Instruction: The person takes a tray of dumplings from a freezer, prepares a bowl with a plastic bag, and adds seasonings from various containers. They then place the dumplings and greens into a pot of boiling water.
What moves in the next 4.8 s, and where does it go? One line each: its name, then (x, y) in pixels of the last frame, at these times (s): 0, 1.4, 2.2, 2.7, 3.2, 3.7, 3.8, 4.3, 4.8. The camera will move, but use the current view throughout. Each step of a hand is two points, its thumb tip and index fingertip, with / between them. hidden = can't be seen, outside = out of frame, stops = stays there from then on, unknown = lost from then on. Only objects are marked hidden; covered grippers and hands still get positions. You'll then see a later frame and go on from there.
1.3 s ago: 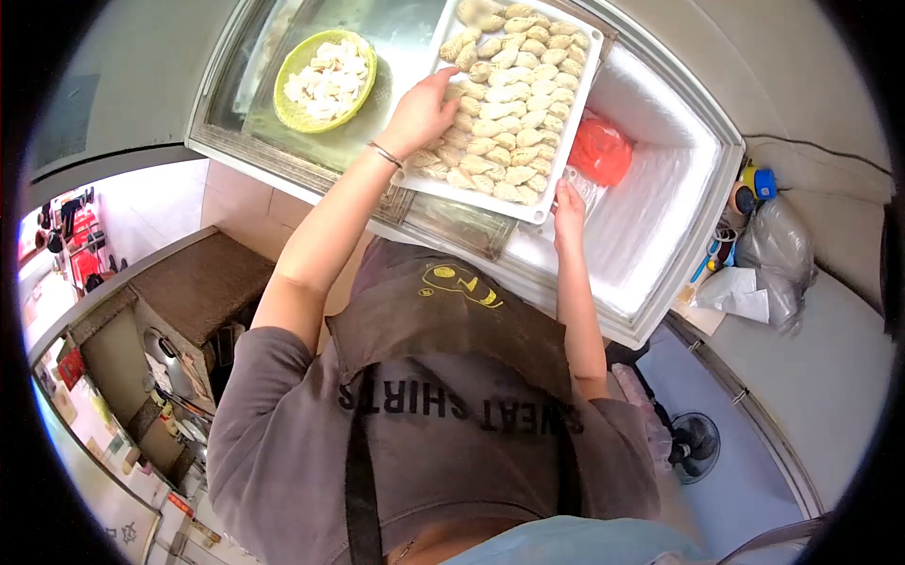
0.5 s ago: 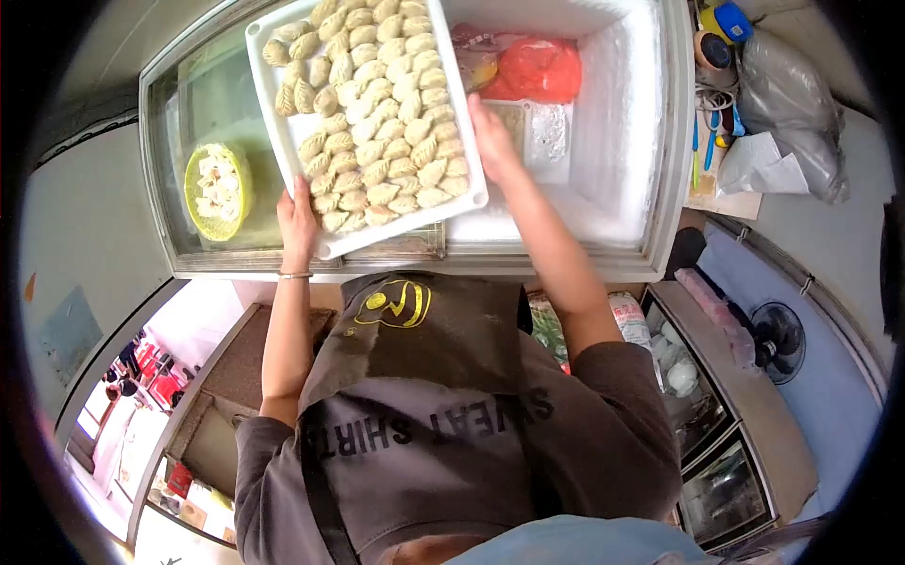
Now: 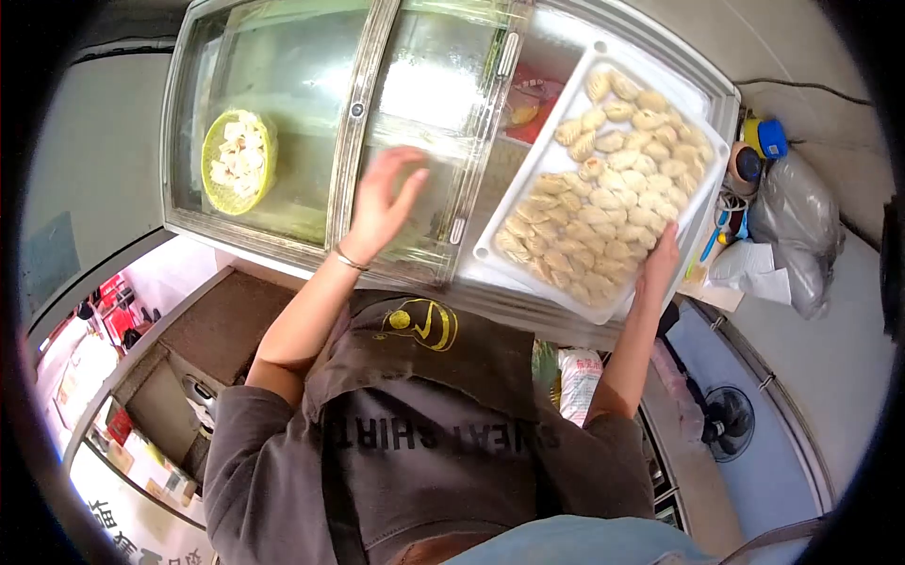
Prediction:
white tray of dumplings: (602, 184) (548, 160) hidden hidden hidden hidden hidden hidden hidden
sliding glass freezer lid: (424, 134) (424, 134) (478, 144) (518, 141) (532, 144) (532, 144) (532, 144) hidden hidden
left hand: (422, 173)/(420, 157) (361, 172)/(348, 145) (347, 184)/(348, 166) (339, 193)/(341, 175) (345, 197)/(351, 182) (303, 279)/(299, 272) (295, 302)/(292, 296) (265, 412)/(266, 410) (282, 435)/(282, 433)
right hand: (671, 223)/(654, 215) (583, 159)/(580, 161) (557, 228)/(564, 229) (668, 195)/(703, 196) (703, 165)/(735, 176) (365, 188)/(370, 150) (281, 241)/(272, 210) (238, 358)/(237, 352) (231, 395)/(231, 390)

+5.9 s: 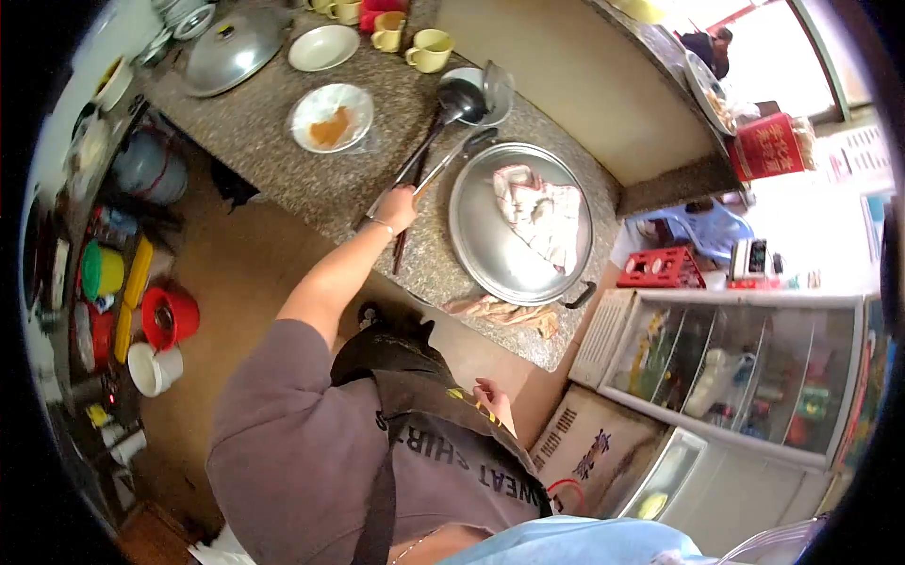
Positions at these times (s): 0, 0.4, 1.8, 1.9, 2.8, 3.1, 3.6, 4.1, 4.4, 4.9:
wire skimmer with wooden handle: (452, 153) (526, 172) (518, 311) (523, 306) (523, 250) (501, 245) (527, 229) (521, 229) (541, 251) (518, 205)
round steel pot lid: (520, 223) (520, 223) (417, 127) (367, 119) (279, 86) (270, 88) (271, 94) (272, 106) (259, 113) (281, 120)
white cloth with red trim: (540, 215) (540, 215) (402, 68) (366, 55) (267, 49) (261, 50) (266, 54) (269, 62) (253, 73) (282, 77)
left hand: (413, 203)/(410, 196) (475, 279)/(478, 267) (436, 55)/(433, 27) (360, 47)/(360, 17) (245, 50)/(250, 28) (238, 49)/(243, 29) (239, 56)/(245, 34) (237, 65)/(246, 40) (221, 77)/(231, 52) (245, 77)/(262, 50)
right hand: (477, 390)/(479, 381) (492, 301)/(504, 285) (518, 384)/(521, 368) (516, 358)/(523, 343) (497, 296)/(507, 288) (491, 304)/(490, 298) (504, 280)/(523, 271) (501, 282)/(526, 268) (505, 327)/(526, 314) (478, 258)/(504, 249)

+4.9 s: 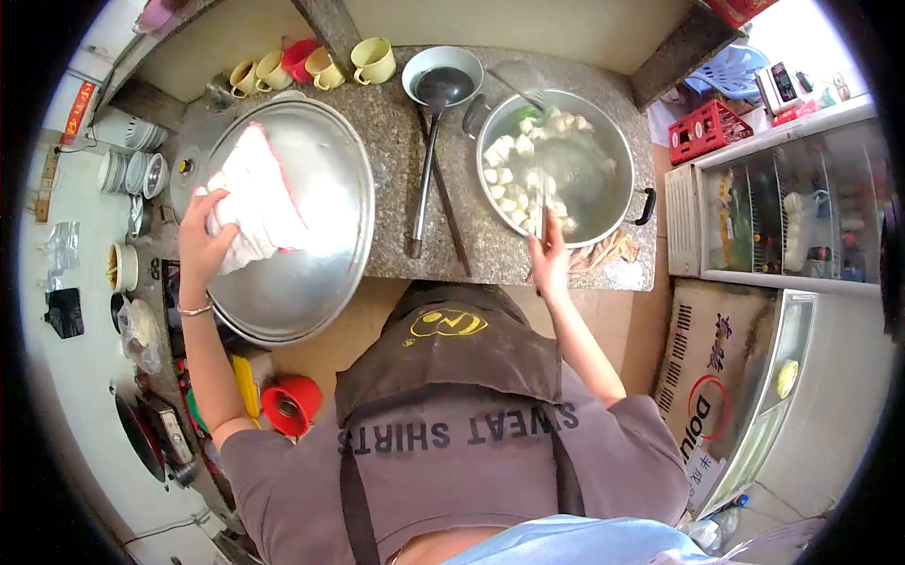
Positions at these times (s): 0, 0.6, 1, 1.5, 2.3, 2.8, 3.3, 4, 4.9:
wire skimmer with wooden handle: (542, 162) (490, 150) (464, 144) (432, 139) stops
round steel pot lid: (286, 220) (527, 158) (562, 164) (520, 153) stops
white cloth with red trim: (257, 201) (546, 143) (580, 155) (568, 148) stops
pale blue-white bowl with flower print: hidden hidden hidden hidden (118, 224) (118, 224) (114, 220) (101, 217) (184, 191)
left hand: (227, 224)/(222, 193) (551, 153)/(556, 128) (578, 165)/(586, 150) (430, 206)/(435, 198) (195, 341)/(200, 342) (123, 295)/(131, 292) (119, 227)/(126, 227) (111, 225)/(114, 223) (175, 215)/(183, 216)
right hand: (532, 235)/(551, 212) (499, 263)/(502, 247) (569, 291)/(579, 280) (471, 235)/(466, 235) (200, 288)/(205, 286) (154, 272)/(158, 269) (179, 262)/(186, 259) (175, 263)/(182, 260) (268, 199)/(269, 200)

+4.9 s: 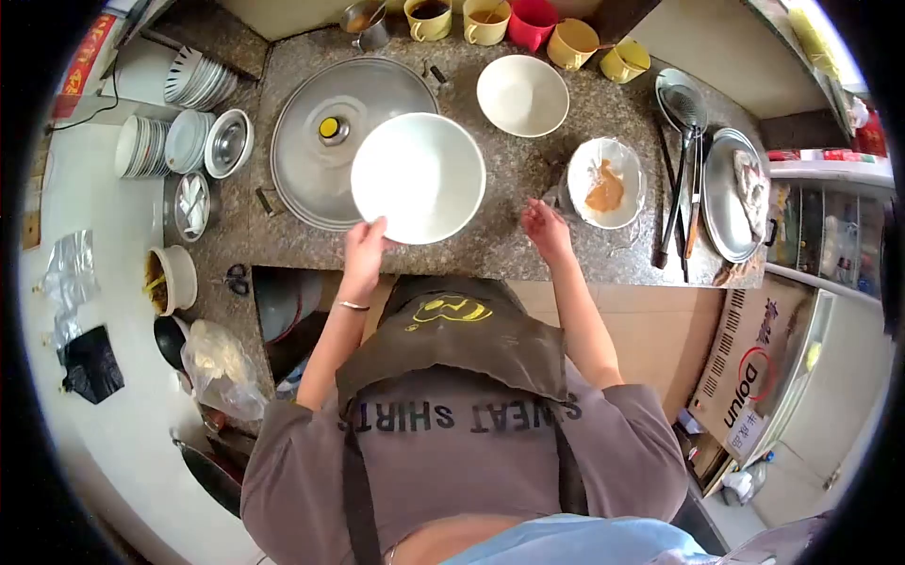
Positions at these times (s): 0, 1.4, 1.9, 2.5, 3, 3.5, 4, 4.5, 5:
pale blue-white bowl with flower print: (419, 178) (434, 206) (478, 200) (492, 206) (448, 220) (453, 233) (458, 230) (468, 209) (485, 154)
cream bowl: (522, 95) (522, 95) (522, 95) (522, 95) (522, 95) (521, 94) (522, 96) (544, 110) (558, 185)
left hand: (383, 218)/(389, 217) (407, 245)/(412, 245) (441, 231)/(438, 232) (445, 232)/(444, 211) (422, 253)/(427, 255) (427, 267)/(432, 267) (430, 262)/(434, 264) (438, 238)/(443, 239) (461, 214)/(464, 211)
right hand: (543, 202)/(530, 200) (524, 140)/(516, 148) (527, 236)/(518, 228) (511, 235)/(505, 216) (537, 150)/(529, 156) (527, 127)/(525, 128) (527, 128)/(526, 127) (551, 159)/(543, 159) (573, 239)/(563, 227)

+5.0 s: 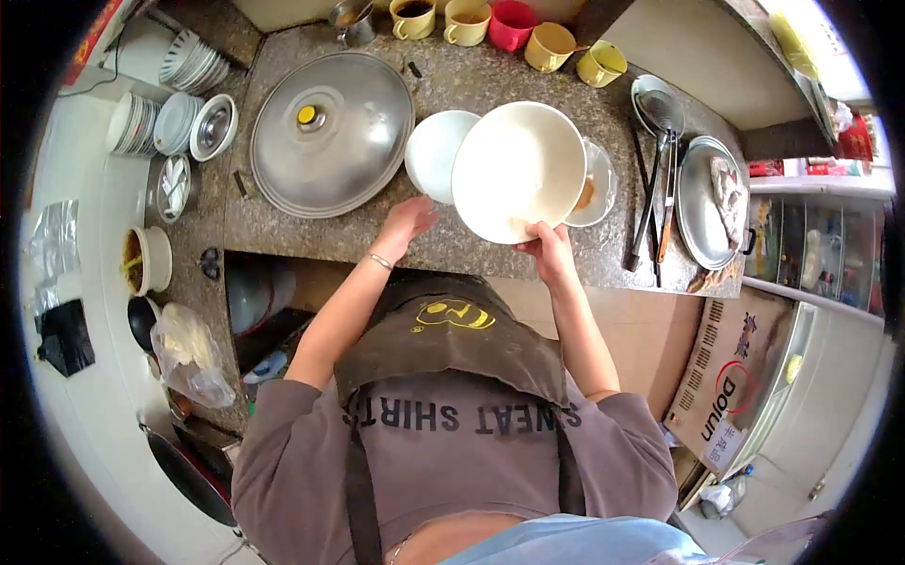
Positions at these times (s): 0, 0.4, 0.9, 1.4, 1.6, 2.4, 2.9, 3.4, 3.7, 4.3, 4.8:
cream bowl: (519, 172) (403, 271) (384, 407) (465, 357) (486, 327) (440, 241) (469, 215) (476, 206) stops
left hand: (425, 201)/(429, 201) (365, 321)/(367, 281) (380, 458)/(366, 429) (441, 412)/(439, 381) (456, 372)/(457, 345) (417, 265)/(422, 257) (437, 227)/(441, 225) (426, 219)/(438, 220) (398, 255)/(403, 263) (276, 306)/(284, 309) (153, 292)/(158, 292)
right hand: (532, 226)/(524, 215) (448, 298)/(438, 289) (422, 410)/(421, 405) (503, 374)/(497, 371) (525, 351)/(515, 351) (561, 300)/(555, 300) (558, 311)/(554, 310) (571, 338)/(564, 340) (565, 326)/(561, 330) (397, 272)/(398, 274) (174, 70)/(191, 81)

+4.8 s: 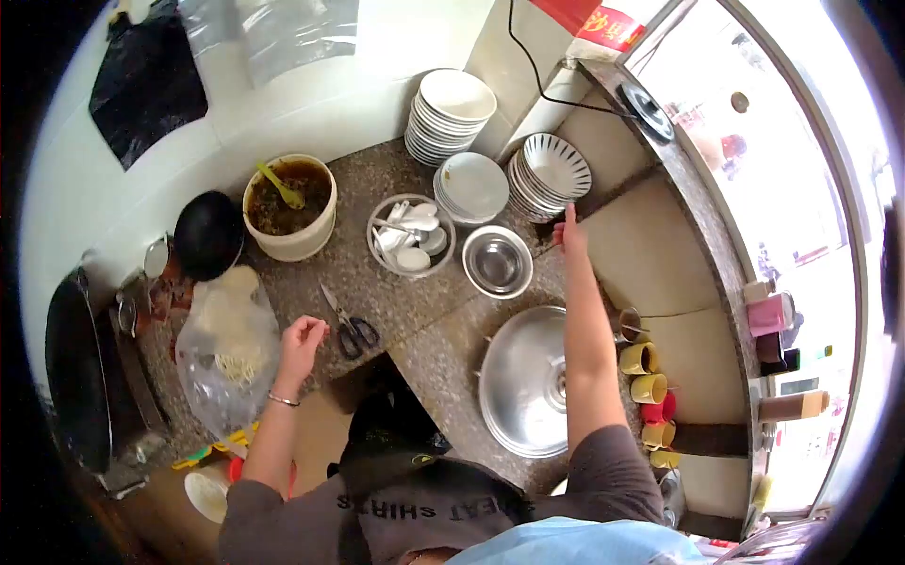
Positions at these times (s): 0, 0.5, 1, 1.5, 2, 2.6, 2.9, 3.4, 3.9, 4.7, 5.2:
white dish with blue striped rim: (556, 165) (559, 165) (565, 209) (612, 513) outside outside outside (611, 509) (620, 495) (640, 519) (640, 519)
clear plastic bag: hidden hidden (293, 31) (568, 346) (571, 563) (590, 544) (610, 546) (633, 530) (629, 535) (591, 541) (582, 527)
plastic-lined dish with brown sauce: (610, 512) (610, 512) (610, 512) (610, 512) (610, 512) (619, 514) (634, 521) stops
left hand: (322, 324)/(325, 329) (288, 204)/(286, 199) (263, 40)/(265, 29) (567, 345)/(553, 341) (593, 559)/(592, 548) (615, 536)/(618, 522) (636, 541)/(632, 517) (642, 525)/(640, 514) (626, 535)/(629, 525) (589, 537)/(590, 535) (586, 508)/(594, 499)
right hand: (568, 204)/(555, 229) (575, 188)/(572, 192) (603, 235)/(602, 247) (616, 544)/(602, 553) outside outside outside (603, 530)/(592, 534) (608, 515)/(598, 519) (611, 533)/(600, 530) (620, 528)/(626, 518)

